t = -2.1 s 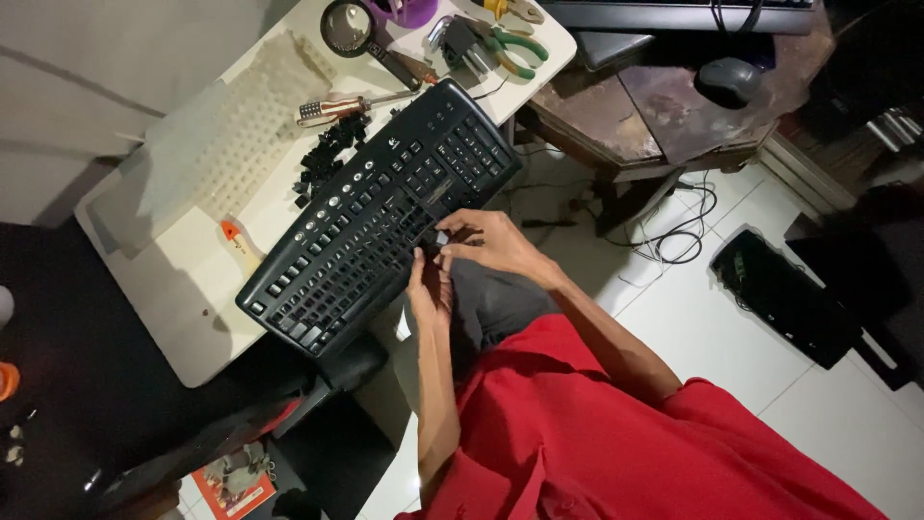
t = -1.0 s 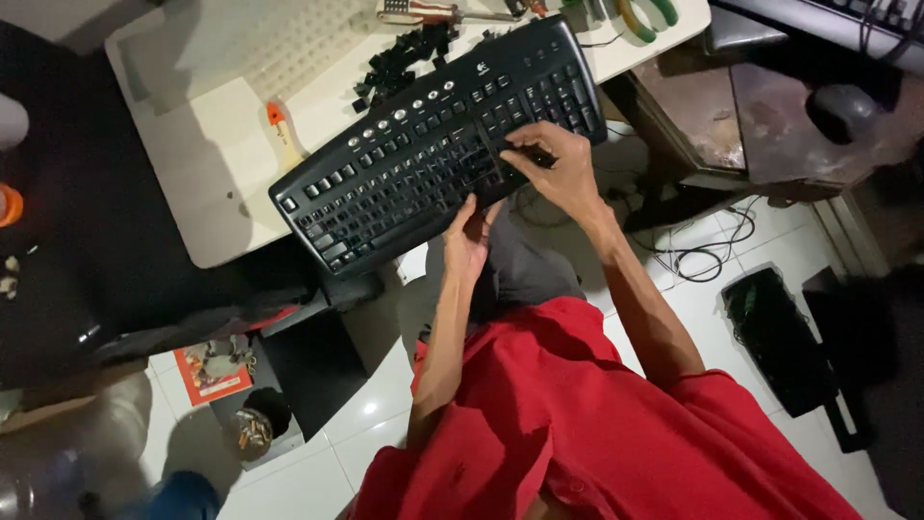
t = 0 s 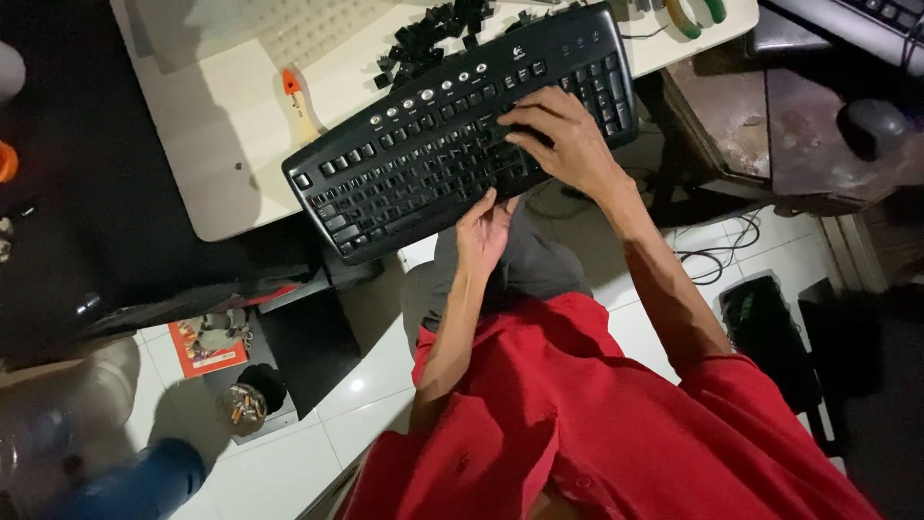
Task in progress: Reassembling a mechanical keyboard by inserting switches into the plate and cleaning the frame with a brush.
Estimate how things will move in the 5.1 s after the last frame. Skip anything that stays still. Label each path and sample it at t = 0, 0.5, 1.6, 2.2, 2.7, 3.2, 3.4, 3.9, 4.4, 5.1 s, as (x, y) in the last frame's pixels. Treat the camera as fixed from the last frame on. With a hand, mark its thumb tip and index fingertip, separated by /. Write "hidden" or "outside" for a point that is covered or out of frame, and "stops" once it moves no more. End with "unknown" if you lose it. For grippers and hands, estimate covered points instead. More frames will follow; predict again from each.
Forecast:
left hand: (492, 197)/(496, 176) (493, 194)/(500, 191) (498, 198)/(509, 178) (506, 184)/(506, 171) (506, 183)/(486, 165) (503, 189)/(496, 175) (503, 186)/(496, 169) (501, 192)/(507, 183) (501, 194)/(511, 176) (504, 193)/(516, 176)

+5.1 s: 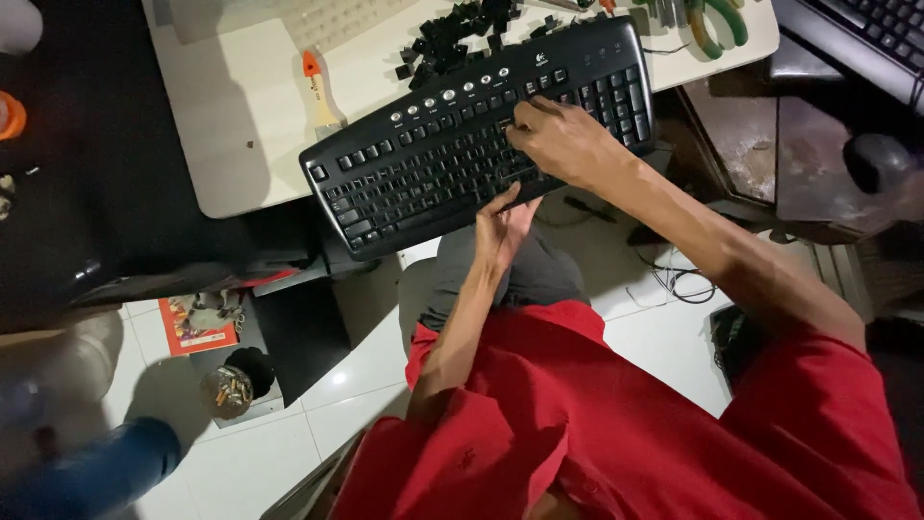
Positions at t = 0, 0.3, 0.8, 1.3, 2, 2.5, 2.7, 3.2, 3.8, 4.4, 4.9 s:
black Logitech keyboard: (478, 137) (478, 139) (478, 137) (476, 139) (427, 128) (458, 123) (453, 122) (522, 122) (495, 116) (505, 117) (477, 114)
black keycap: (511, 130) (517, 137) (516, 138) (510, 136) (505, 159) (490, 189) (492, 191) (519, 202) (513, 204) (517, 205) (508, 192)
left hand: (516, 195)/(529, 180) (514, 194)/(523, 185) (511, 197)/(515, 189) (509, 195)/(520, 184) (503, 208)/(479, 187) (470, 220)/(460, 188) (468, 221)/(459, 186) (498, 231)/(486, 181) (498, 227)/(489, 185) (503, 225)/(495, 190) (493, 225)/(472, 189)
right hand: (532, 137)/(519, 131) (527, 150)/(518, 124) (526, 145)/(520, 137) (522, 141)/(516, 139) (512, 171)/(506, 154) (495, 194)/(486, 176) (491, 195)/(490, 180) (514, 202)/(512, 201) (516, 202)/(520, 214) (519, 202)/(519, 211) (517, 198)/(518, 200)

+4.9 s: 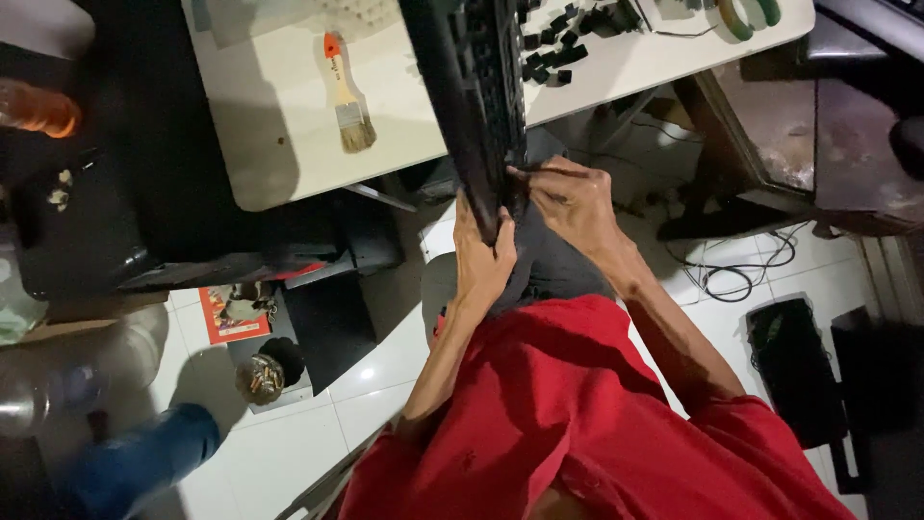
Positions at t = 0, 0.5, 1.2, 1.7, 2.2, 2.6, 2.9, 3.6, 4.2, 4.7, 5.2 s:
black Logitech keyboard: (485, 101) (490, 95) (539, 83) (502, 89) (438, 115) (418, 157) (436, 192) (427, 187) (453, 186) stops
black keycap: (517, 178) (525, 176) (546, 169) (531, 161) (510, 174) (560, 154) (570, 130) (576, 30) (564, 43) hidden hidden
black keycap: hidden hidden hidden hidden hidden hidden hidden hidden hidden (522, 49) (511, 71)
left hand: (503, 212)/(482, 176) (515, 207)/(491, 162) (543, 199)/(522, 166) (517, 187)/(497, 161) (473, 192)/(450, 180) (457, 207)/(422, 206) (499, 237)/(466, 228) (484, 235)/(476, 224) (498, 230)/(481, 212) stops
right hand: (526, 184)/(527, 186) (544, 184)/(532, 187) (549, 164)/(550, 167) (545, 171)/(532, 164) (518, 181)/(513, 164) (566, 158)/(557, 147) (575, 133)/(571, 128) (589, 34)/(575, 20) (574, 29)/(566, 13) (528, 54)/(523, 37) (511, 82)/(510, 63)

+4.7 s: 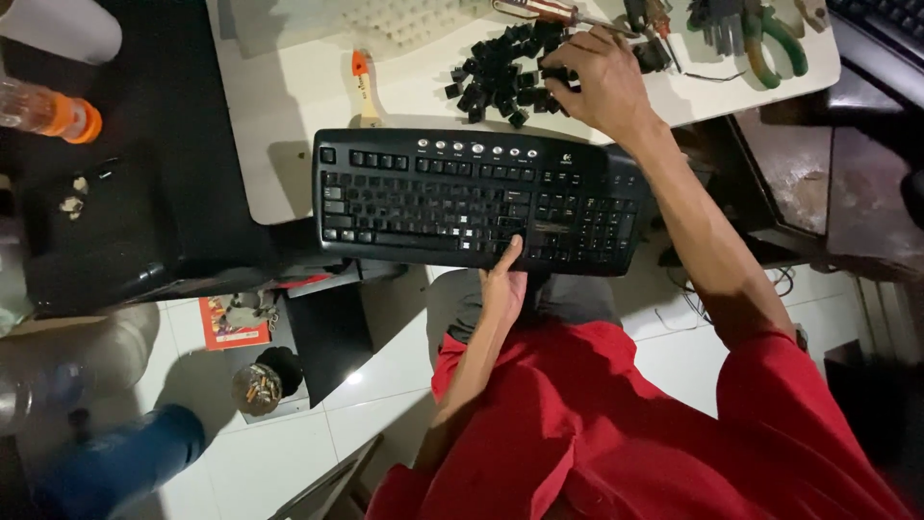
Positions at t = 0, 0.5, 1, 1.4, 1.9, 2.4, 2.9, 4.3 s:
black Logitech keyboard: (476, 202) (475, 203) (477, 203) (475, 204) (473, 203) (478, 205) (477, 203) (493, 191)
black keycap: (550, 75) (540, 100) (555, 110) (564, 100) (597, 83) (586, 93) hidden hidden
black keycap: hidden hidden hidden hidden hidden hidden (590, 102) (606, 126)
left hand: (515, 247)/(502, 230) (514, 248)/(503, 233) (514, 248)/(503, 232) (515, 249)/(502, 231) (514, 248)/(497, 228) (519, 250)/(501, 226) (518, 250)/(510, 229) (532, 234)/(542, 232)
right hand: (555, 80)/(551, 64) (540, 111)/(540, 92) (546, 122)/(551, 92) (560, 111)/(557, 85) (599, 98)/(591, 66) (585, 109)/(585, 70) (588, 112)/(579, 81) (592, 135)/(610, 94)

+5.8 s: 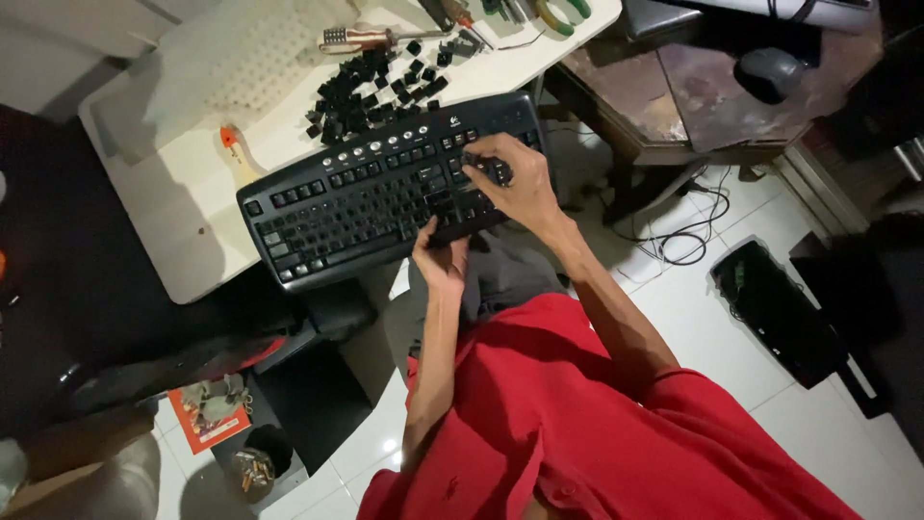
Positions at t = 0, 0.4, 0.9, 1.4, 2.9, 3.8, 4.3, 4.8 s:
black keycap: (469, 159) (464, 155) (445, 146) (434, 150) (443, 167) (432, 185) (432, 199) (431, 197)
left hand: (436, 215)/(435, 217) (424, 219)/(428, 212) (433, 234)/(439, 221) (433, 239)/(438, 226) (435, 230)/(434, 242) (414, 247)/(420, 261) (414, 243)/(410, 257) (411, 240)/(406, 243)
right hand: (468, 166)/(468, 148) (465, 163)/(460, 148) (448, 151)/(442, 136) (437, 160)/(432, 139) (446, 176)/(442, 159) (439, 194)/(427, 177) (439, 208)/(429, 191) (434, 204)/(425, 190)

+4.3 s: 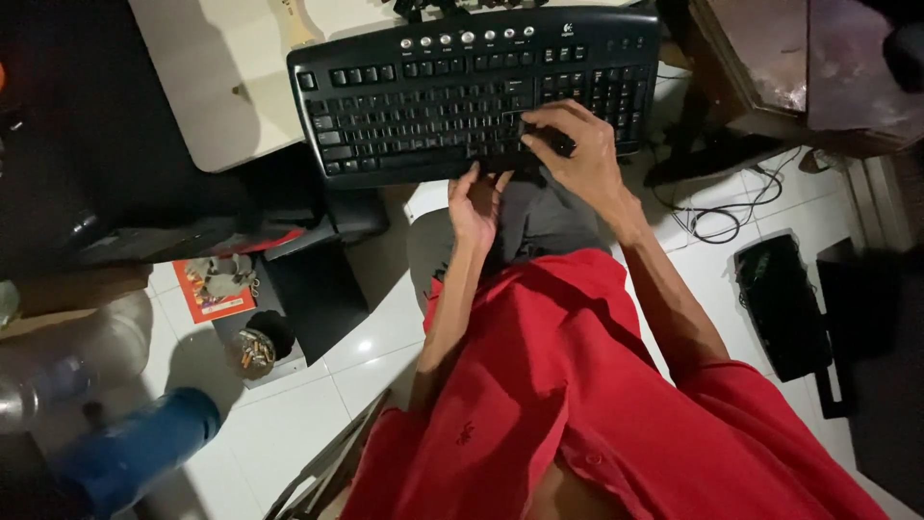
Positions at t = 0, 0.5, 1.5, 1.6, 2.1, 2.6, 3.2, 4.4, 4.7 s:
black Logitech keyboard: (472, 98) (467, 102) (489, 91) (491, 90) (498, 90) (496, 87) stops
black keycap: (527, 127) (529, 125) (555, 116) (557, 114) (556, 110) (541, 110) (491, 136) (482, 139) (481, 138)
left hand: (474, 170)/(465, 185) (473, 167)/(466, 169) (497, 163)/(488, 150) (496, 165)/(489, 157) (499, 161)/(494, 154) (483, 172)/(488, 158) (459, 160)/(477, 144) (480, 153)/(481, 137) (477, 134)/(473, 146)
right hand: (531, 141)/(526, 117) (530, 134)/(527, 115) (554, 125)/(555, 106) (557, 124)/(557, 103) (557, 120)/(557, 99) (543, 118)/(543, 101) (495, 141)/(488, 126) (488, 147)/(482, 139) (488, 144)/(480, 134)

